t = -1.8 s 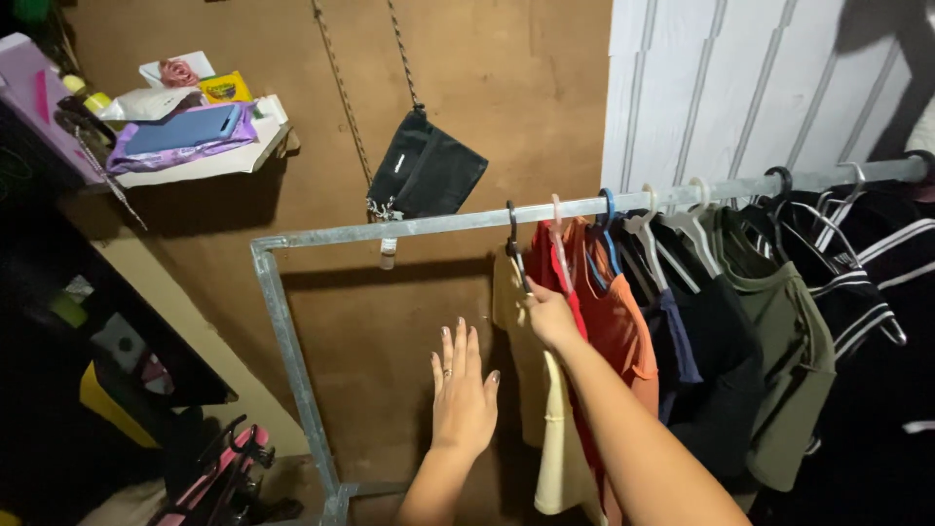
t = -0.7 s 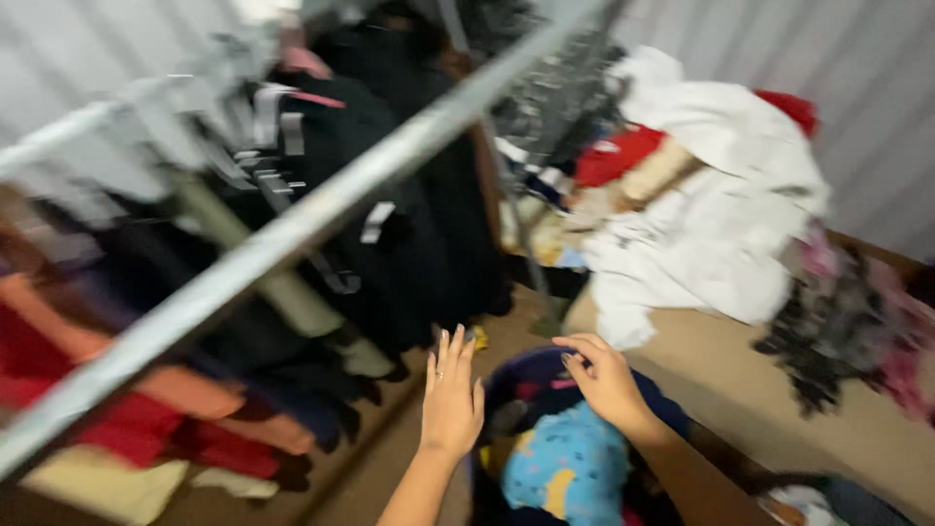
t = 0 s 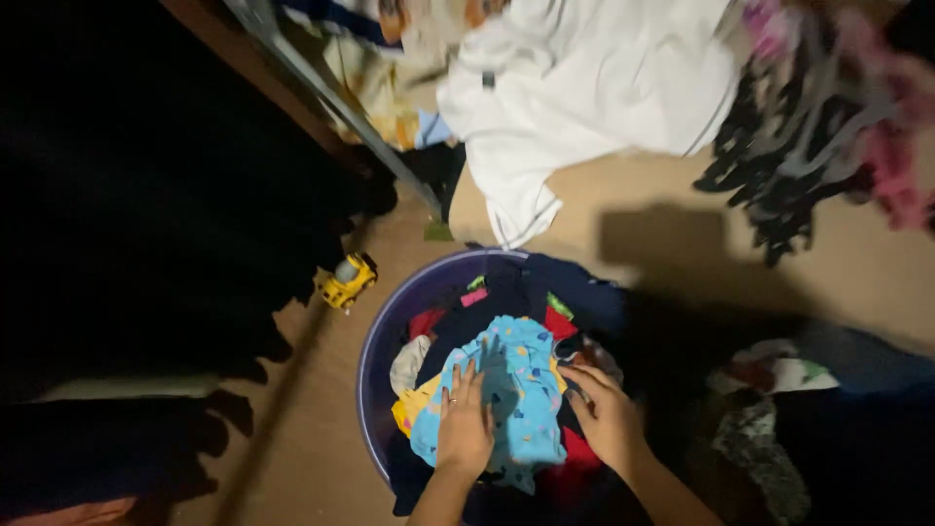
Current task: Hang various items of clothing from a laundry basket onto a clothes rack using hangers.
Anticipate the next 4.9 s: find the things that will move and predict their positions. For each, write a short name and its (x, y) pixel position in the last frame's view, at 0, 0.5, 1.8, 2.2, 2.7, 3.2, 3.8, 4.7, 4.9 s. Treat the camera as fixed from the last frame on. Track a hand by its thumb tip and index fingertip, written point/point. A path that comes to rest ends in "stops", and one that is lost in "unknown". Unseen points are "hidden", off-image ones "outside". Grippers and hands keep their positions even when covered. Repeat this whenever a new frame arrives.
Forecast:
light blue heart-print shirt: (504, 394) (504, 395) (593, 464) (535, 334) (559, 240) (627, 299) (624, 121) (533, 354) (652, 261)
left hand: (487, 407)/(480, 370) (492, 401)/(484, 377) outside/(572, 482) (370, 199)/(369, 227) (299, 126)/(316, 116) (319, 133)/(337, 30) (249, 210)/outside (485, 181)/outside outside
right hand: (574, 394)/(563, 369) (551, 419)/(548, 397) (583, 405)/(575, 403) (771, 316)/(685, 262) outside/(817, 94) outside/(906, 11) outside (840, 149)/(736, 9) outside

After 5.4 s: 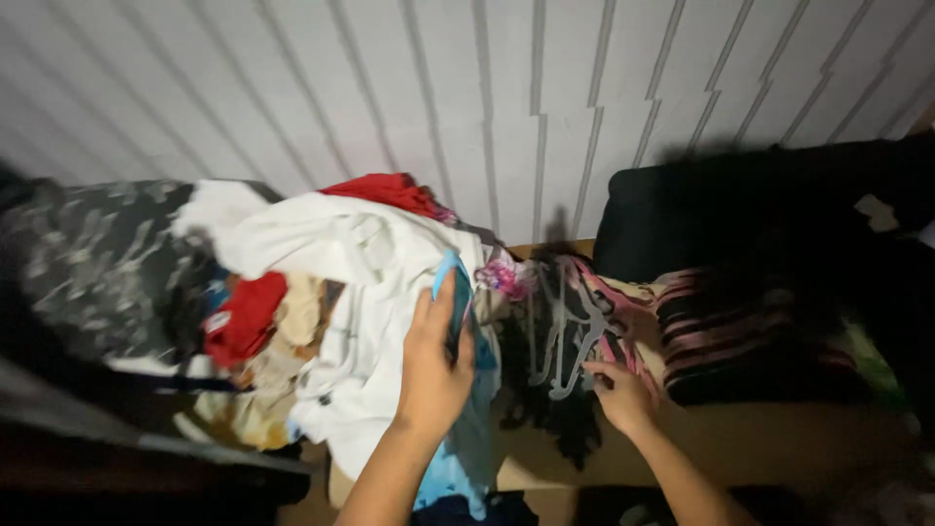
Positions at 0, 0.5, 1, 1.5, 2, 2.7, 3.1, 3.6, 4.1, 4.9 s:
light blue heart-print shirt: (465, 402) (542, 290) (530, 289) (419, 404) outside hidden outside outside hidden outside
translucent white plastic hanger: (581, 333) (585, 325) (591, 299) (577, 281) outside hidden hidden outside hidden outside
left hand: (461, 332)/(451, 270) (538, 242)/(540, 197) (527, 234)/(533, 190) (365, 317)/(381, 225) outside unknown
right hand: (592, 383)/(584, 365) (593, 347)/(597, 344) (600, 335)/(606, 338) (612, 342)/(597, 339) unknown

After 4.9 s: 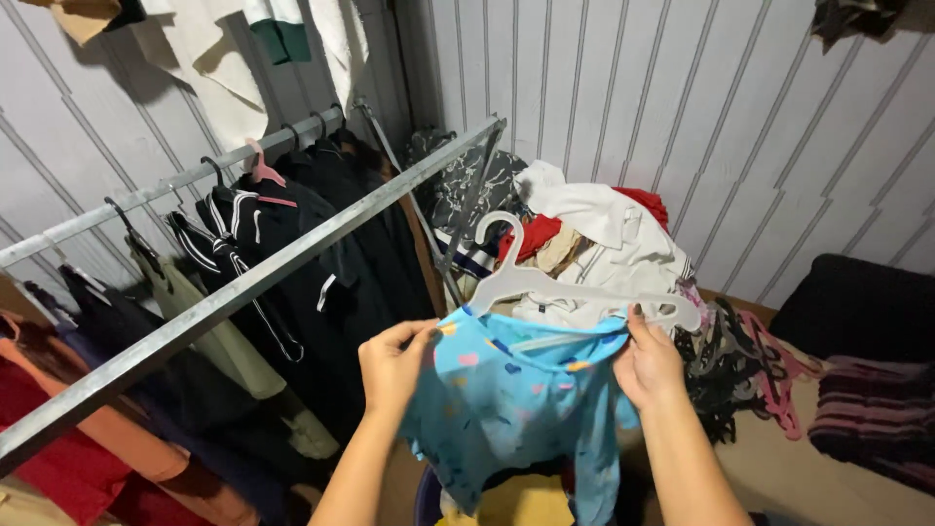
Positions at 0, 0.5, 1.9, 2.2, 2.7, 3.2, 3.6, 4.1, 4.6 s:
light blue heart-print shirt: (519, 406) (504, 393) (463, 451) (441, 439) (443, 415) (491, 420) (510, 442) (551, 418) (531, 415)
translucent white plastic hanger: (523, 289) (520, 294) (476, 397) (416, 369) (432, 342) (478, 353) (524, 347) (570, 323) (489, 328)
left hand: (429, 326)/(429, 318) (467, 331)/(449, 293) (406, 407)/(367, 431) (351, 393)/(317, 433) (372, 366)/(352, 385) (415, 390)/(386, 403) (441, 367)/(428, 364) (362, 391)/(359, 378) (372, 387)/(359, 362)
right hand: (637, 307)/(618, 299) (629, 333)/(604, 328) (579, 417)/(579, 414) (571, 387)/(576, 383) (581, 385)/(591, 381) (616, 371)/(613, 366) (558, 356)/(553, 339) (575, 325)/(575, 340) (501, 319)/(506, 325)

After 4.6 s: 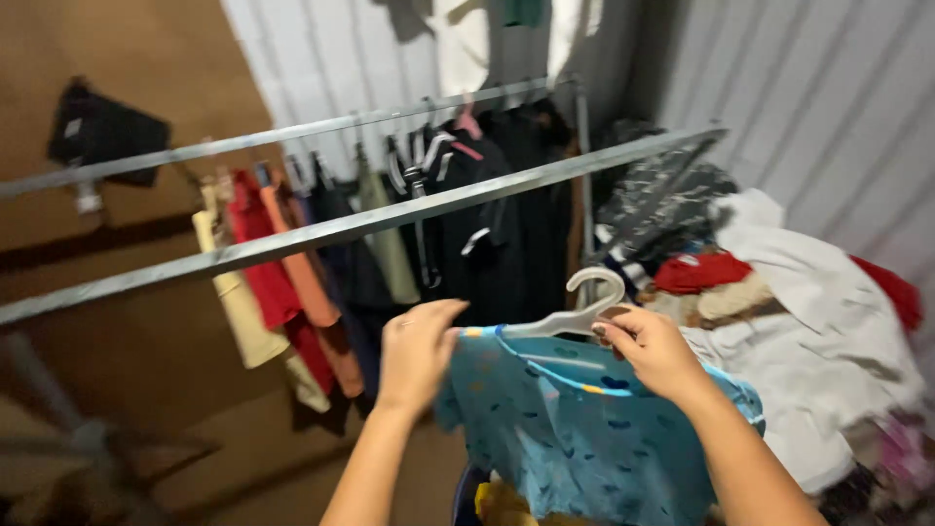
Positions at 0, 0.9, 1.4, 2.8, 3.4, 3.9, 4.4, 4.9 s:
light blue heart-print shirt: (584, 431) (328, 408) (231, 361) (190, 245) (190, 245) hidden hidden hidden
translucent white plastic hanger: (577, 329) (245, 320) (170, 284) (138, 166) hidden hidden hidden hidden
left hand: (454, 327)/(454, 302) (198, 349)/(196, 341) (110, 285)/(82, 249) (182, 272)/(164, 236) (424, 309)/(425, 270) (621, 408)/(635, 365) (785, 479)/(826, 443) outside/(872, 525)
right hand: (600, 329)/(604, 339) (375, 350)/(371, 349) (276, 311)/(277, 312) (214, 272)/(216, 245) (492, 327)/(506, 297) (703, 448)/(725, 418) outside/(894, 523) outside

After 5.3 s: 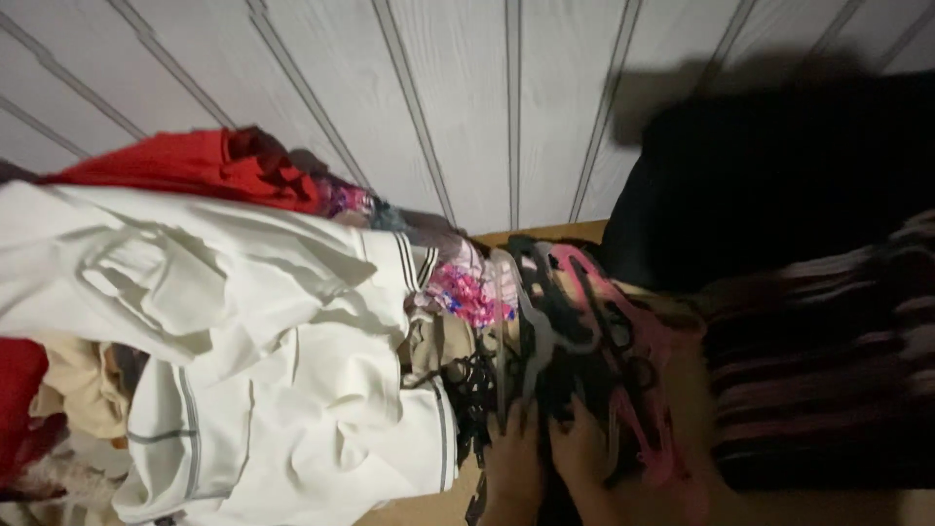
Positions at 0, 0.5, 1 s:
black plastic hanger: (577, 373) (579, 381) outside
left hand: (538, 446)/(531, 407) (506, 439)/(492, 389) outside
right hand: (554, 419)/(573, 398) (580, 421)/(596, 411) outside

